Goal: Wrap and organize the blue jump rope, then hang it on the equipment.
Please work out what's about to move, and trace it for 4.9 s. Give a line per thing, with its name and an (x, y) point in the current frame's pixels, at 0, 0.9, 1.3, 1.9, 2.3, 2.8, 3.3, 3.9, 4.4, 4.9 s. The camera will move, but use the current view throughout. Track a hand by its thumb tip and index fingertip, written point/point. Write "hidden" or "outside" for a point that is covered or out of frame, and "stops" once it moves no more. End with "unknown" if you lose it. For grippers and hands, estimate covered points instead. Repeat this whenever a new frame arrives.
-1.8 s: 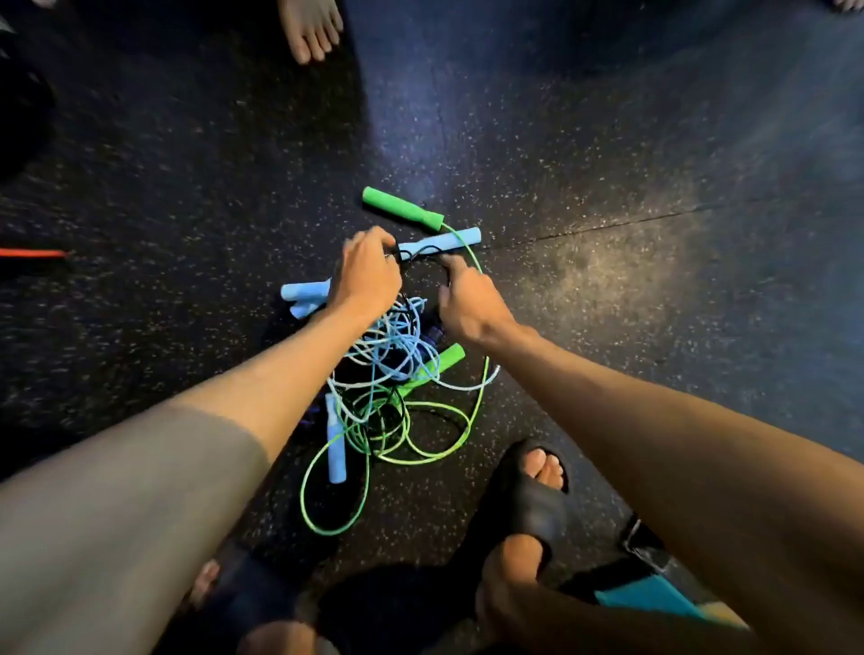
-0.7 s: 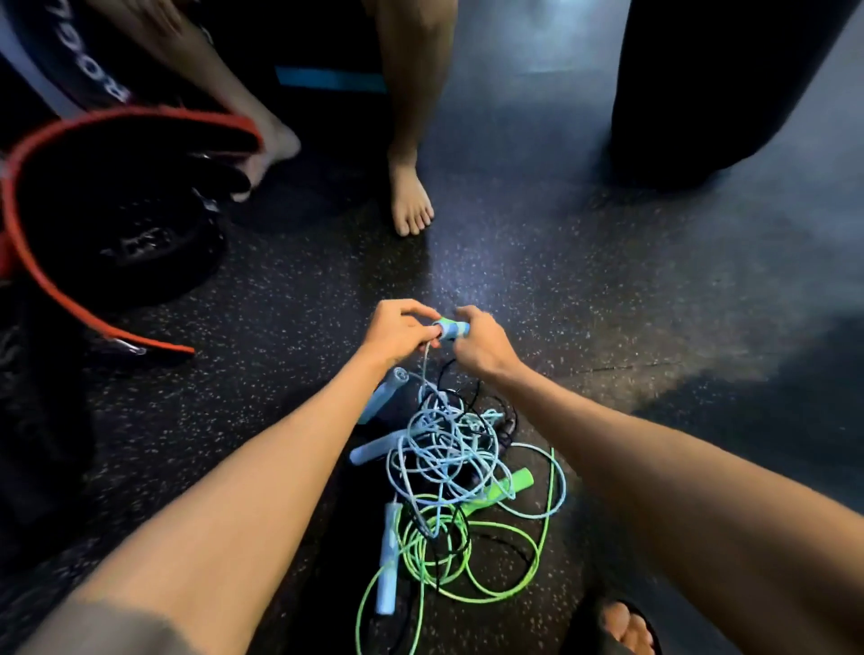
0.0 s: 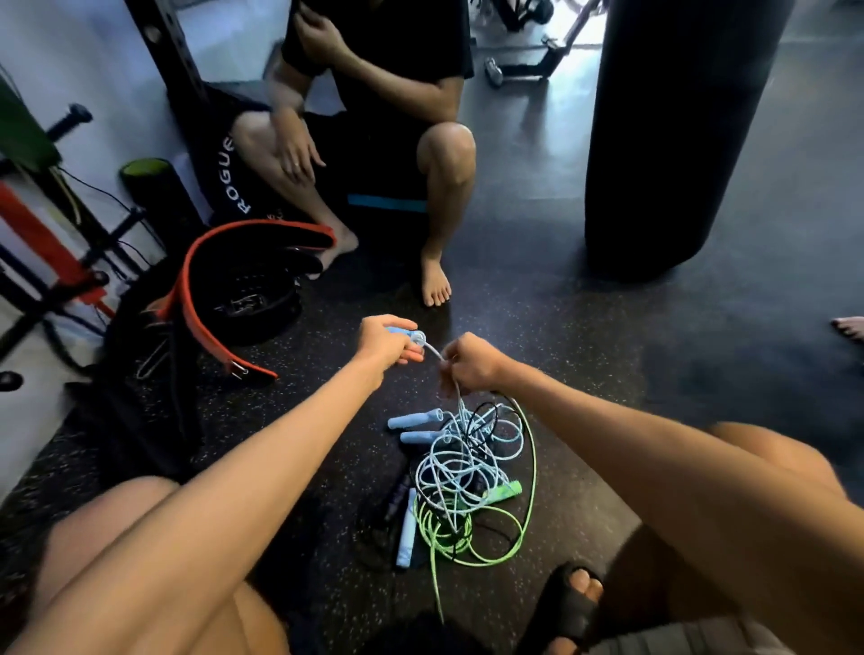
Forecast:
light blue jump rope: (456, 402) (463, 394) (431, 383) (416, 379) (397, 378) (351, 377) (362, 382) (402, 376) (392, 353) (367, 367)
left hand: (405, 347)/(416, 333) (383, 355)/(405, 354) (408, 341)/(421, 362) (373, 303)/(385, 319) (354, 297)/(372, 302) (296, 295)/(314, 301) (345, 308)/(357, 320) (394, 335)/(416, 357) (354, 300)/(376, 305) (344, 303)/(364, 311)
right hand: (449, 365)/(446, 387) (454, 350)/(461, 356) (454, 307)/(468, 313) (446, 397)/(452, 407) (433, 401)/(441, 415) (395, 404)/(401, 414) (400, 374)/(389, 387) (438, 311)/(429, 320) (440, 401)/(430, 395) (407, 414)/(410, 413)

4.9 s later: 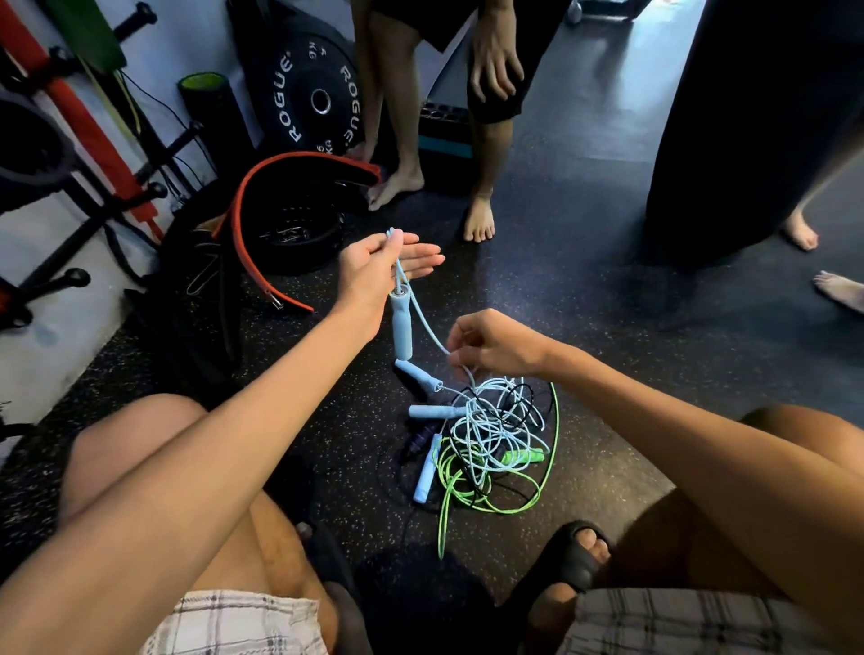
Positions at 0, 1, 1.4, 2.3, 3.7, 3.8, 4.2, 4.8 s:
light blue jump rope: (416, 304) (454, 314) (446, 295) (437, 284) (457, 310) (460, 310) (452, 282) (415, 274)
left hand: (401, 236)/(419, 247) (461, 268)/(452, 303) (437, 245)/(436, 277) (422, 229)/(421, 254) (461, 274)/(477, 305) (466, 267)/(480, 306) (440, 229)/(453, 254) (388, 213)/(416, 227)
right hand: (449, 356)/(453, 354) (482, 295)/(475, 284) (482, 318)/(484, 320) (502, 279)/(506, 288) (488, 261)/(485, 274) (490, 258)/(488, 268) (478, 295)/(473, 313) (467, 335)/(471, 341)

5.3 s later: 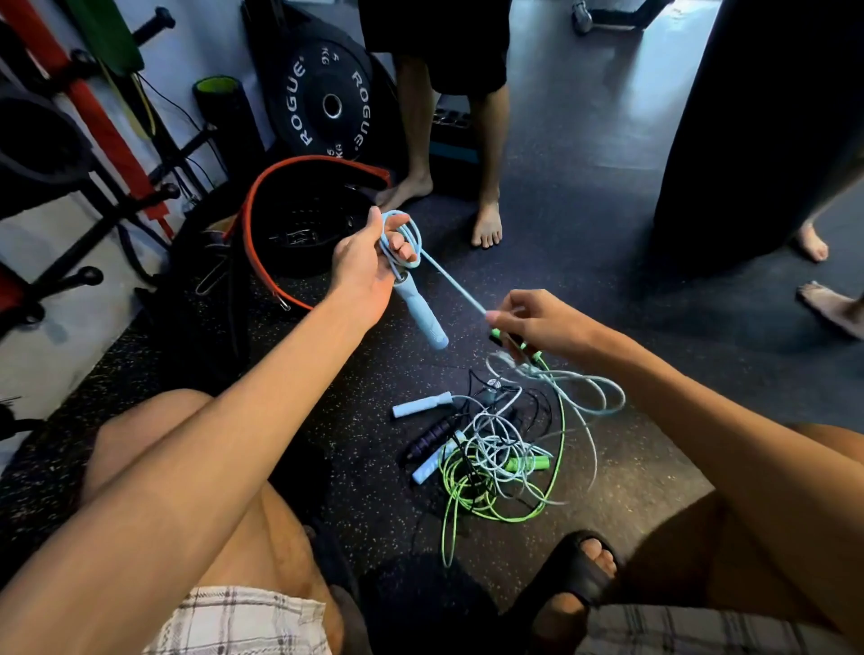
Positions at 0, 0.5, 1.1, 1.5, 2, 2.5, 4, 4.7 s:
light blue jump rope: (416, 267) (411, 290) (467, 308) (477, 331) (452, 315) (406, 318) (396, 312) (436, 311)
left hand: (380, 213)/(412, 225) (396, 222)/(418, 242) (475, 269)/(481, 312) (491, 283)/(478, 320) (453, 267)/(447, 291) (383, 275)/(388, 285) (362, 285)/(368, 289) (443, 264)/(431, 289)
right hand: (486, 317)/(498, 330) (486, 352)/(494, 357) (497, 287)/(501, 304) (500, 277)/(510, 297) (499, 333)/(521, 356) (563, 332)/(542, 328) (552, 317)/(548, 324) (518, 349)/(519, 322)

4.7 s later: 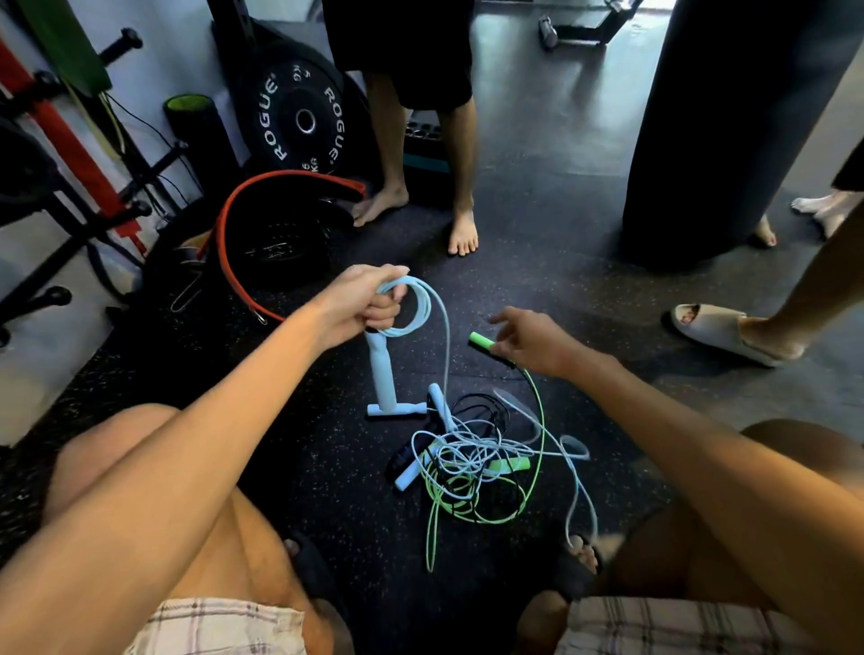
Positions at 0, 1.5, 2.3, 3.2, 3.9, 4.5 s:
light blue jump rope: (405, 317) (433, 326) (375, 283) (437, 339) (411, 291) (406, 308)
left hand: (410, 272)/(399, 296) (436, 291)/(453, 323) (345, 241)/(374, 245) (448, 300)/(457, 343) (384, 251)/(411, 263) (416, 279)/(422, 298)
right hand: (489, 351)/(490, 325) (477, 288)/(471, 306) (462, 361)/(475, 355) (467, 294)/(468, 303) (453, 360)/(465, 377) (436, 354)/(437, 373)

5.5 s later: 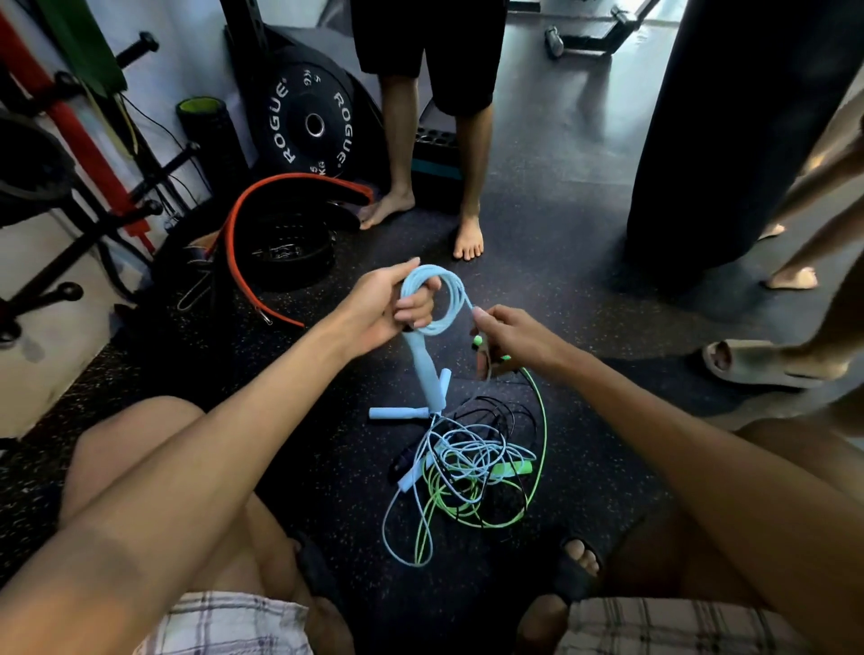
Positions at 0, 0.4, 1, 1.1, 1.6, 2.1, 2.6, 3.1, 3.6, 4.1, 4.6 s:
light blue jump rope: (432, 304) (407, 291) (435, 305) (438, 322) (447, 323) (409, 292) (403, 294) (445, 341) (424, 289) (402, 297) (428, 311)
left hand: (421, 263)/(438, 289) (387, 250)/(415, 255) (438, 299)/(438, 314) (450, 312)/(444, 334) (451, 281)/(456, 316) (390, 255)/(418, 262) (414, 268)/(419, 275) (464, 307)/(469, 351) (403, 250)/(432, 269) (380, 259)/(399, 263) (443, 294)/(445, 306)
right hand: (471, 309)/(474, 336) (458, 383)/(470, 394) (450, 326)/(451, 349) (458, 311)/(455, 339) (487, 279)/(486, 308) (468, 377)/(483, 398) (451, 355)/(453, 373) (476, 292)/(474, 311) (489, 329)/(491, 325) (465, 393)/(473, 389) (455, 334)/(450, 355)

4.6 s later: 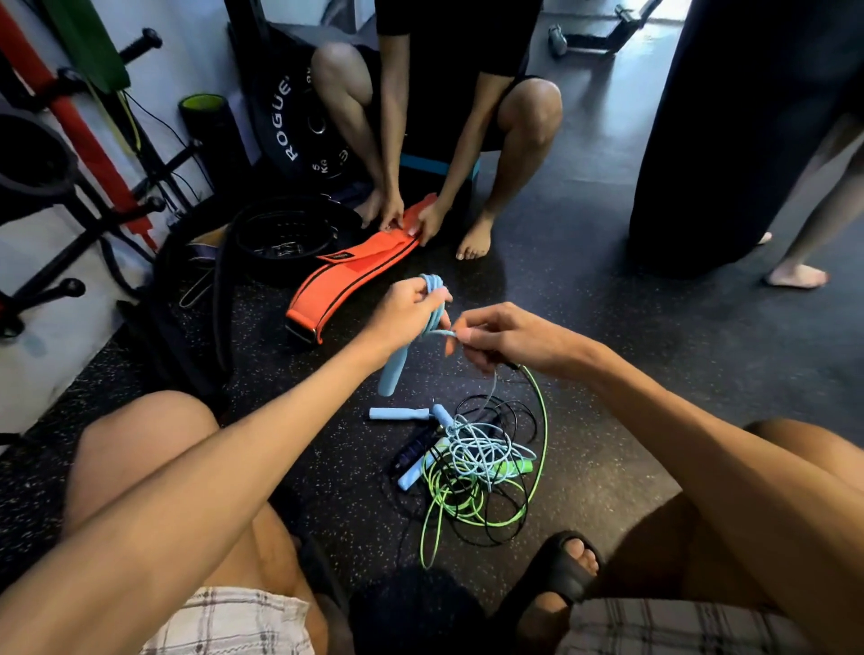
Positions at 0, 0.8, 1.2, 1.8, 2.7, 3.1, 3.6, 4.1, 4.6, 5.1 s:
light blue jump rope: (429, 308) (432, 283) (391, 282) (435, 324) (358, 311) (262, 310) (204, 312) (161, 314) (126, 310) (86, 291)
left hand: (444, 292)/(447, 304) (413, 237)/(435, 264) (365, 237)/(389, 244) (447, 301)/(450, 321) (337, 274)/(349, 304) (236, 279)/(251, 296) (173, 295)/(189, 291) (134, 307)/(139, 294) (105, 310)/(92, 294) (58, 288)/(48, 276)
right hand: (456, 332)/(451, 353) (489, 293)/(485, 339) (455, 377)/(466, 381) (462, 307)/(461, 322) (373, 278)/(369, 289) (275, 291)/(277, 290) (221, 292)/(220, 294) (174, 294)/(168, 294) (142, 289)/(130, 288) (100, 274)/(92, 271)

